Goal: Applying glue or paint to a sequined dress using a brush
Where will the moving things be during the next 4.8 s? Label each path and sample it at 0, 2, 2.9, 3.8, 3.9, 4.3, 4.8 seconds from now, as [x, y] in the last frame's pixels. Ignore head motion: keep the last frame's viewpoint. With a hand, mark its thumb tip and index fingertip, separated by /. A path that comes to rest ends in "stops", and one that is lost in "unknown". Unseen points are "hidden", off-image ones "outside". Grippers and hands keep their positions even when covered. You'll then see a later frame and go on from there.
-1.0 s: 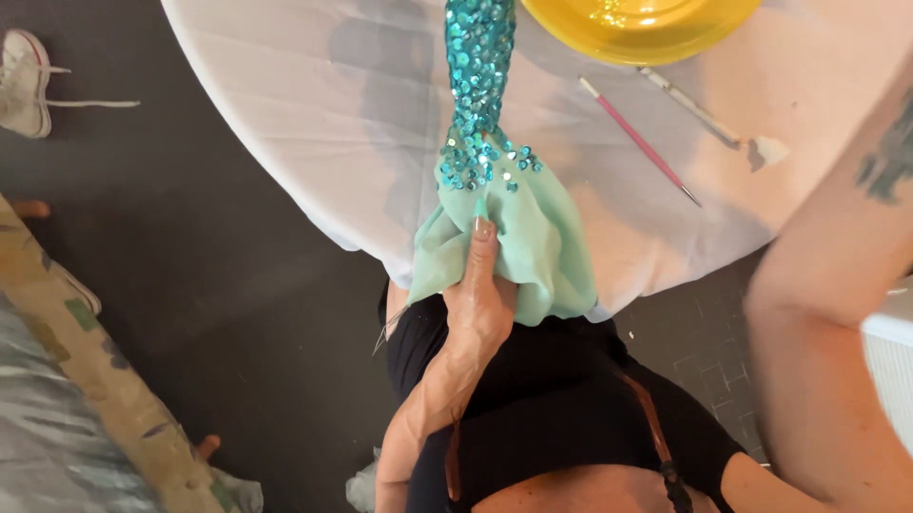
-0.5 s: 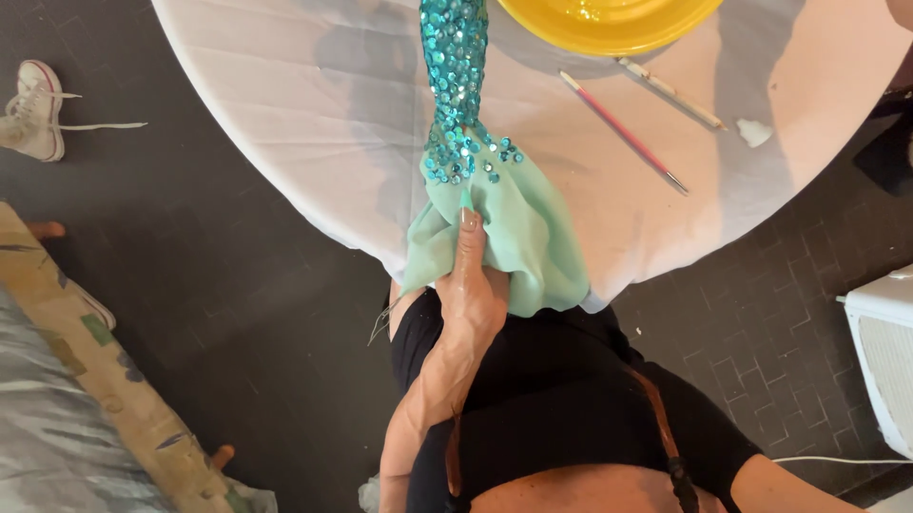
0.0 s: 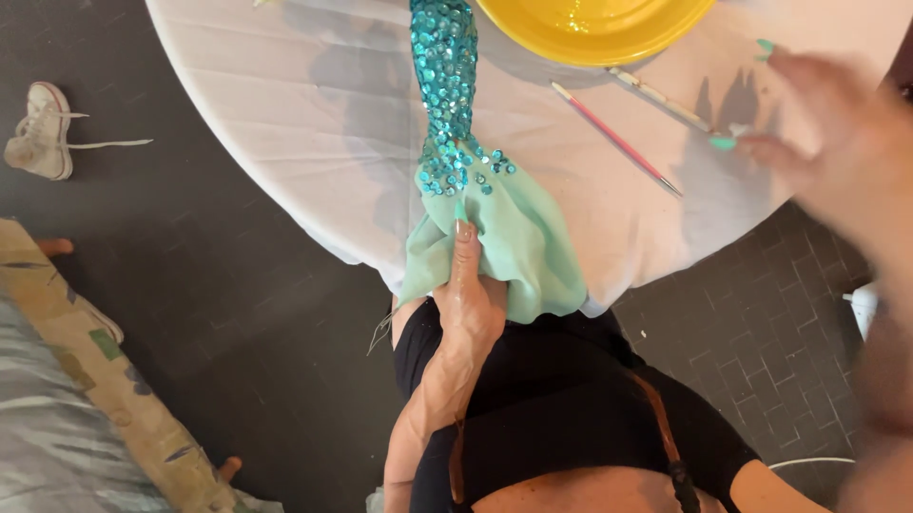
white pencil: [662, 101] [662, 101] hidden outside outside [654, 122] [766, 487]
left hand: [463, 227]/[454, 201] [459, 236]/[446, 213] [463, 233]/[450, 207] [462, 238]/[448, 217] [462, 237]/[450, 216] [462, 230]/[463, 210] [467, 191]/[463, 201]
right hand: [738, 138]/[768, 56] [723, 45]/[743, 24] unknown

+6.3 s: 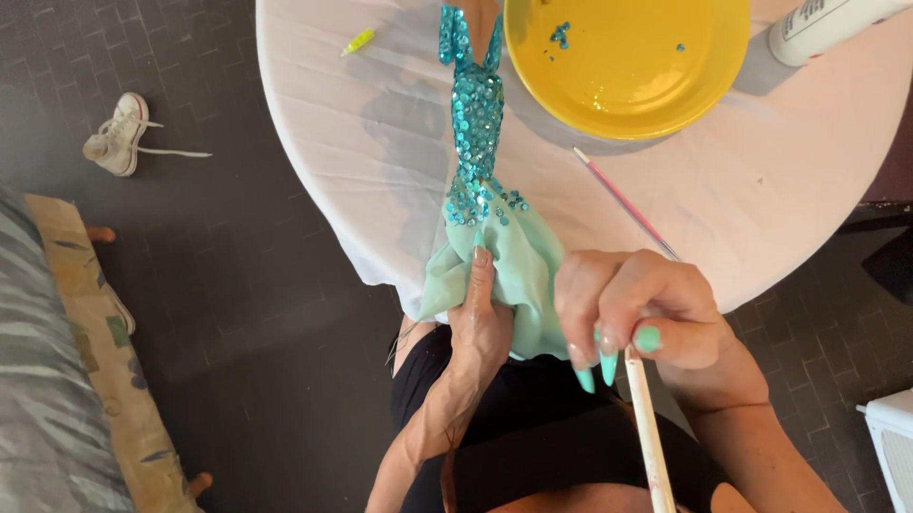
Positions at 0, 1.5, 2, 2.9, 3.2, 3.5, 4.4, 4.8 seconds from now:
doll in teal sequined dress: [475, 177] [477, 175] [476, 177] [452, 178] [475, 181] [474, 179] [476, 178] [470, 181]
pink-handled brush: [625, 202] [625, 202] [625, 202] [625, 202] [625, 202] [625, 202] [760, 226] [812, 327]
white pencil: [648, 432] [663, 424] [663, 424] [627, 421] [751, 191] [721, 167] [716, 156] [716, 156]
left hand: [501, 212]/[504, 232] [499, 214]/[498, 227] [493, 229]/[495, 230] [460, 257]/[460, 243] [476, 258]/[468, 238] [478, 258]/[471, 236] [481, 259]/[476, 237] [476, 260]/[467, 243]
right hand: [643, 340]/[605, 347] [653, 244]/[617, 287] [635, 212]/[618, 231] [620, 417]/[639, 407] [731, 209]/[750, 227] [711, 192]/[748, 174] [689, 198]/[677, 196] [830, 485]/[773, 497]

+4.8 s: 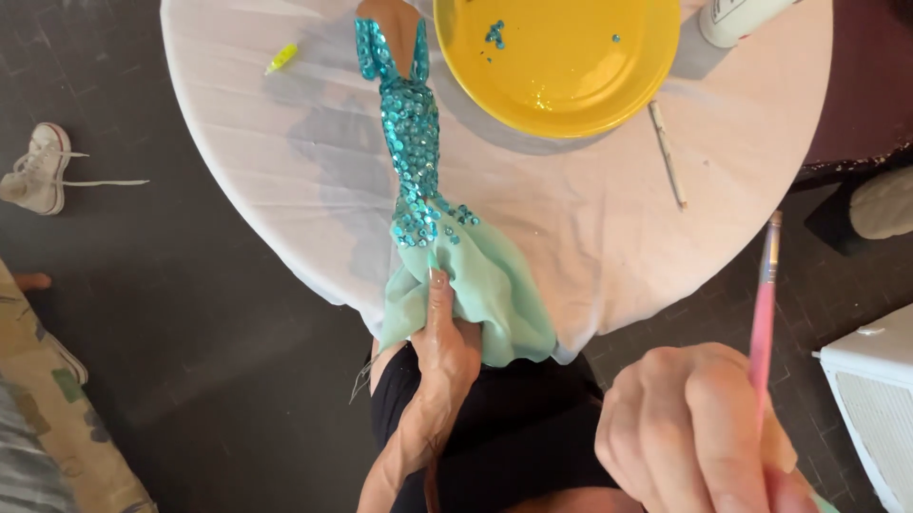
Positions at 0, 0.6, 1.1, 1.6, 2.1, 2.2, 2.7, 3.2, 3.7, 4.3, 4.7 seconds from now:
pink-handled brush: [760, 356] outside [596, 15] [597, 16] [527, 34] [518, 40] [519, 50] [519, 50] [552, 37] [578, 27] [577, 25]
left hand: [435, 273]/[426, 253] [438, 274]/[431, 251] [441, 277]/[431, 255] [442, 271]/[447, 251] [445, 269]/[450, 239] stops
right hand: [796, 501]/[743, 512] [591, 1]/[578, 28] [558, 44]/[564, 54] [598, 6]/[598, 33] [524, 35]/[524, 58] [508, 44]/[509, 58] [492, 58]/[488, 60] [485, 64]/[483, 62] outside/[590, 16] [562, 30]/[572, 51] [581, 9]/[589, 37]

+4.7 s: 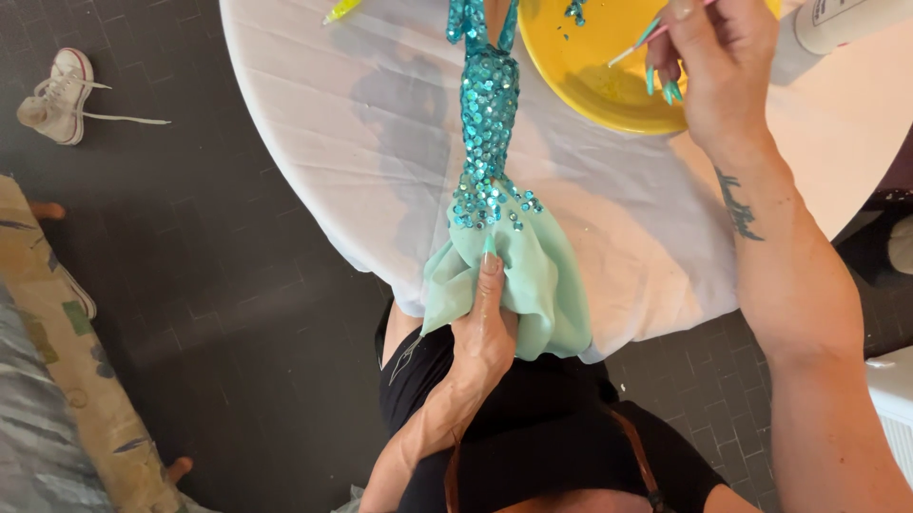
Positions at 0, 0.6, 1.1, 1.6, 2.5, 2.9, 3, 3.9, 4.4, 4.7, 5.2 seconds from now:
pink-handled brush: [690, 11] [598, 22] [591, 12] [587, 13] hidden hidden hidden [684, 61] [674, 71] [668, 70] [709, 29]
right hand: outside/[678, 28] outside/[603, 21] [556, 14]/[572, 35] [553, 16]/[567, 35] [665, 27]/[672, 42] [658, 28]/[664, 44] [671, 21]/[678, 42] [586, 67]/[590, 64] [572, 80]/[570, 77] [568, 82]/[567, 78] [655, 31]/[643, 38]

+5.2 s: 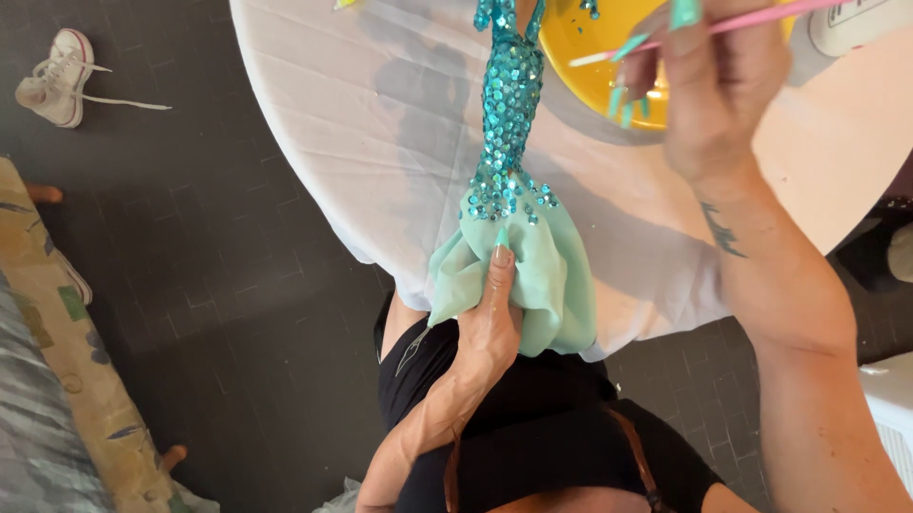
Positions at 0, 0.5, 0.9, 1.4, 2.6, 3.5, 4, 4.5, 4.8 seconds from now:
pink-handled brush: [735, 21] [730, 21] [728, 19] [729, 32] [744, 10] [706, 75] [697, 73] [705, 68] [665, 8]
right hand: [679, 22]/[665, 29] [693, 26]/[695, 47] [684, 26]/[684, 45] outside/[729, 30] outside/[721, 29] [600, 75]/[600, 72] [588, 75]/[588, 74] [605, 73]/[601, 69] [694, 4]/[681, 13]

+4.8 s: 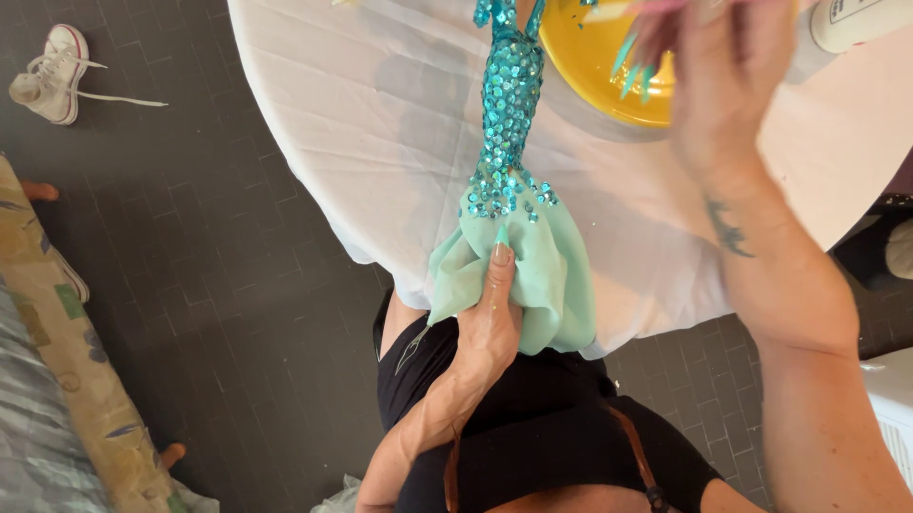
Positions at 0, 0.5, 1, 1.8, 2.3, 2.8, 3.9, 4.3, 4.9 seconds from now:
pink-handled brush: [671, 6] [706, 21] [701, 19] [729, 54] [692, 91] [677, 95] [695, 20] [697, 20] [707, 28]
right hand: [700, 1]/[686, 11] [660, 27]/[668, 36] [646, 33]/[653, 43] [650, 49]/[651, 51] [585, 88]/[582, 82] [574, 93]/[573, 82] [664, 23]/[671, 36] [661, 23]/[669, 41] [718, 4]/[692, 40]

